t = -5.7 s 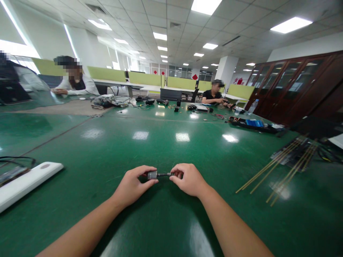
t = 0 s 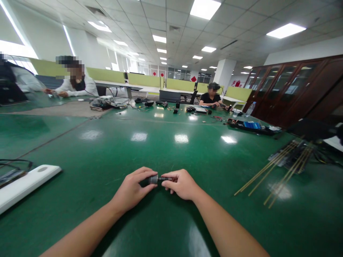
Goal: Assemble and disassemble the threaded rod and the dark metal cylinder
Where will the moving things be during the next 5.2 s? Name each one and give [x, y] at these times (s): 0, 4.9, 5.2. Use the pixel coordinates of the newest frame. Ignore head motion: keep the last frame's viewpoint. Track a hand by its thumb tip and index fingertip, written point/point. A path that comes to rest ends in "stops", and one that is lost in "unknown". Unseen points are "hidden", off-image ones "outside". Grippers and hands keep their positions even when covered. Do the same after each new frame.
dark metal cylinder: [153, 180] [164, 170] [162, 173]
threaded rod: [166, 179] [173, 169] [172, 171]
left hand: [155, 183]/[158, 175] [131, 186]/[132, 163] [164, 182]/[164, 169]
right hand: [163, 184]/[160, 178] [176, 170]/[173, 166] [173, 173]/[170, 169]

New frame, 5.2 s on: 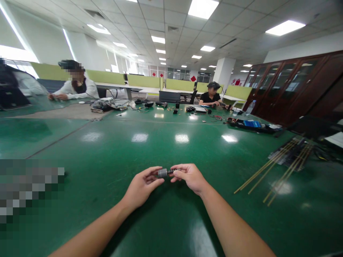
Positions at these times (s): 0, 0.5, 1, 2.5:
dark metal cylinder: [162, 173] [157, 177] stops
threaded rod: [172, 171] [169, 177] stops
left hand: [165, 182]/[164, 169] [160, 183]/[158, 173] [158, 184]/[158, 174] [157, 183]/[160, 174]
right hand: [174, 173]/[170, 169] [167, 182]/[166, 176] [168, 182]/[167, 179] [171, 181]/[170, 179]

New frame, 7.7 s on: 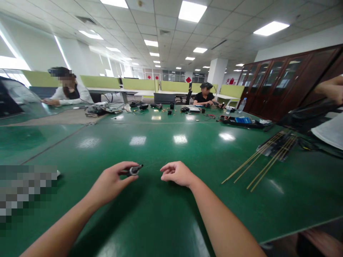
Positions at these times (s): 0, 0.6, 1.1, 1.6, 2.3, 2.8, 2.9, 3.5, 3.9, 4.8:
dark metal cylinder: [133, 171] [149, 172] stops
threaded rod: [139, 167] [159, 170] [160, 172] stops
left hand: [136, 177]/[138, 167] [152, 176]/[154, 168] stops

